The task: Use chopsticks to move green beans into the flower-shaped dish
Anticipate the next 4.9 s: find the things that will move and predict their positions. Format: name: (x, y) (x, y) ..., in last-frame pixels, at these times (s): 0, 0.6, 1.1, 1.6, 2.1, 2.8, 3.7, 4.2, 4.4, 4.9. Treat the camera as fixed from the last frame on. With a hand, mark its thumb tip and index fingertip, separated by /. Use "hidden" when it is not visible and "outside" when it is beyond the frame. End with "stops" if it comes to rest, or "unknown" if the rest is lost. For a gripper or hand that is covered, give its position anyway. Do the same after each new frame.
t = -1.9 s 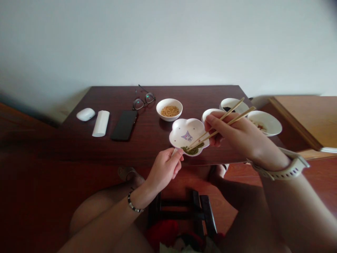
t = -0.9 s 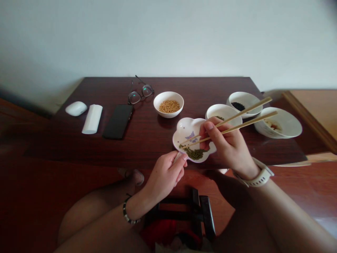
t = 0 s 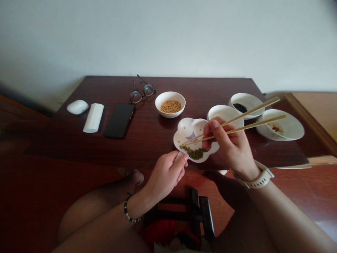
pair of wooden chopsticks: (229, 128) (225, 129) (227, 129) (246, 123) (273, 114) (230, 128) (229, 129) (229, 129) (229, 129) (270, 114)
right hand: (211, 123)/(205, 137) (207, 126)/(202, 139) (208, 127)/(202, 139) (230, 114)/(220, 129) (266, 100)/(251, 115) (213, 124)/(207, 137) (212, 125)/(208, 138) (212, 126)/(207, 139) (212, 126)/(207, 139) (261, 103)/(249, 117)

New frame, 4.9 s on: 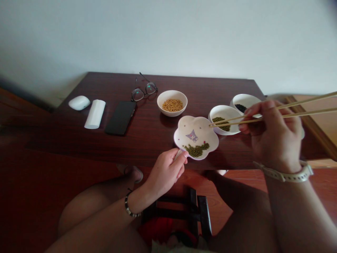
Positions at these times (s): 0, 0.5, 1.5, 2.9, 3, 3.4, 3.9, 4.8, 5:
pair of wooden chopsticks: (271, 115) (250, 122) (235, 126) (240, 126) (241, 126) (259, 121) (273, 116) (247, 126) (268, 119)
right hand: (263, 103)/(250, 117) (233, 115)/(225, 129) (219, 121)/(213, 135) (224, 122)/(217, 135) (224, 123)/(217, 136) (243, 113)/(233, 127) (265, 105)/(252, 118) (230, 120)/(222, 134) (252, 109)/(240, 124)

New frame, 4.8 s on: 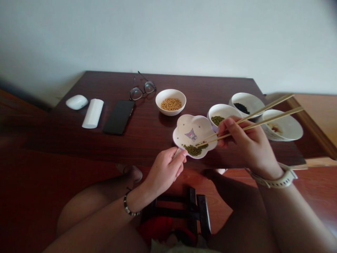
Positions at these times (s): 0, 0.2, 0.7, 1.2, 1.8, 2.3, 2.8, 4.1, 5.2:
pair of wooden chopsticks: (244, 125) (266, 118) (278, 113) (244, 125) (244, 125) (242, 125) (242, 125) (244, 124) (260, 120)
left hand: (187, 149)/(185, 163) (187, 149)/(184, 163) (185, 150)/(183, 163) (187, 150)/(185, 164) (187, 149)/(184, 163) (186, 150)/(184, 164) (187, 150)/(185, 164) (187, 150)/(185, 164) (179, 148)/(177, 162)
right hand: (228, 120)/(220, 134) (250, 108)/(238, 123) (278, 101)/(259, 114) (225, 120)/(220, 133) (225, 120)/(220, 134) (223, 121)/(219, 134) (222, 122)/(218, 134) (227, 119)/(221, 133) (249, 111)/(236, 125)

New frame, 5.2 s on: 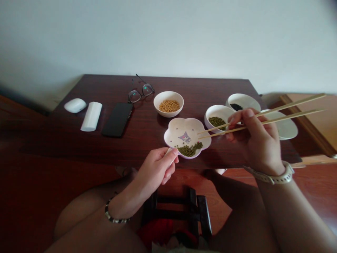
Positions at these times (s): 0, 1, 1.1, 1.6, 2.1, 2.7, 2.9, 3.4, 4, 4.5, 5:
pair of wooden chopsticks: (256, 120) (247, 122) (246, 122) (240, 127) (239, 127) (242, 126) (241, 126) (241, 126) (241, 126) (244, 126) (245, 126)
flower-shaped dish with handle: (187, 138) (193, 139) stops
left hand: (179, 149)/(177, 162) (182, 151)/(180, 166) (182, 152)/(181, 166) (184, 152)/(183, 166) stops
right hand: (245, 111)/(233, 125) (229, 116)/(221, 130) (227, 117)/(219, 131) (224, 121)/(217, 134) (222, 122)/(215, 135) (225, 120)/(217, 133) (224, 120)/(217, 133) (223, 120)/(217, 134) (223, 120)/(217, 134) (227, 119)/(220, 134) (226, 119)/(220, 134)

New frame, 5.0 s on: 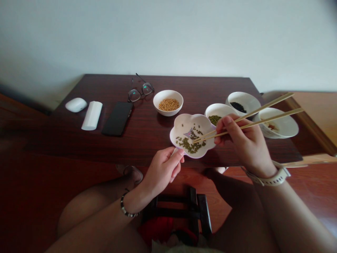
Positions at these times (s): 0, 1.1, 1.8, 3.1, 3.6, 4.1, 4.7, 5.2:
pair of wooden chopsticks: (243, 124) (241, 123) (240, 124) (242, 126) (225, 129) (232, 125) (233, 126) (236, 127)
left hand: (184, 149)/(182, 163) (185, 149)/(183, 162) (185, 149)/(183, 163) (181, 149)/(180, 162) (181, 150)/(179, 164) (181, 150)/(180, 164) (185, 150)/(181, 162) (183, 156)/(183, 163)
right hand: (224, 117)/(218, 132) (223, 119)/(216, 133) (221, 119)/(215, 133) (224, 119)/(218, 134) (212, 123)/(207, 136) (220, 118)/(213, 131) (222, 120)/(215, 132) (222, 120)/(216, 133)

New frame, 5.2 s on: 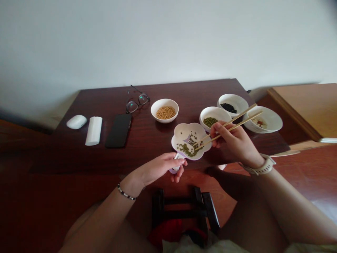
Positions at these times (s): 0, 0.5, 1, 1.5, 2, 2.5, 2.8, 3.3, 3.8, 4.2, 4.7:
pair of wooden chopsticks: (227, 129) (223, 132) (224, 131) (224, 131) (229, 129) (266, 114) (230, 125) (230, 125) (229, 126) (252, 119) (241, 121)
right hand: (215, 124)/(212, 135) (212, 128)/(209, 137) (212, 127)/(210, 138) (212, 128)/(209, 138) (219, 123)/(214, 134) (251, 104)/(240, 116) (217, 122)/(213, 133) (216, 123)/(212, 133) (216, 122)/(212, 133) (241, 110)/(232, 122) (225, 117)/(220, 128)

